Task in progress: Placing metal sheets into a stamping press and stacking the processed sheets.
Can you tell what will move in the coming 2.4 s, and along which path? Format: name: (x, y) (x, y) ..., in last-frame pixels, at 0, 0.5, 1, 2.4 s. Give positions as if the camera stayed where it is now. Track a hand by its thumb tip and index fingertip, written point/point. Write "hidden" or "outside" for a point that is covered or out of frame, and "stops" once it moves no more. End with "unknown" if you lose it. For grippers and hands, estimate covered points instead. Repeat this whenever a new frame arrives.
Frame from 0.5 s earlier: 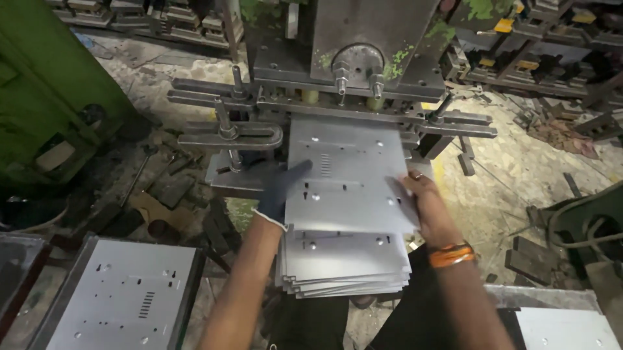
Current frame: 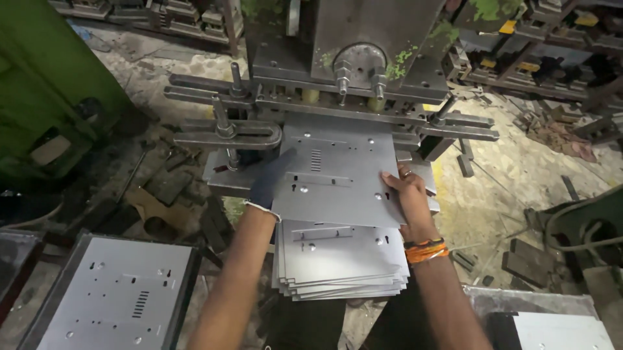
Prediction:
perforated grey metal sheet: (338, 172) (339, 173) (343, 181) (122, 307)
left hand: (295, 152)/(301, 149) (293, 153)/(295, 148) (289, 166)/(286, 161) (122, 298)/(68, 308)
right hand: (386, 174)/(383, 165) (385, 174)/(381, 164) (387, 188)/(391, 171) (197, 329)/(203, 327)

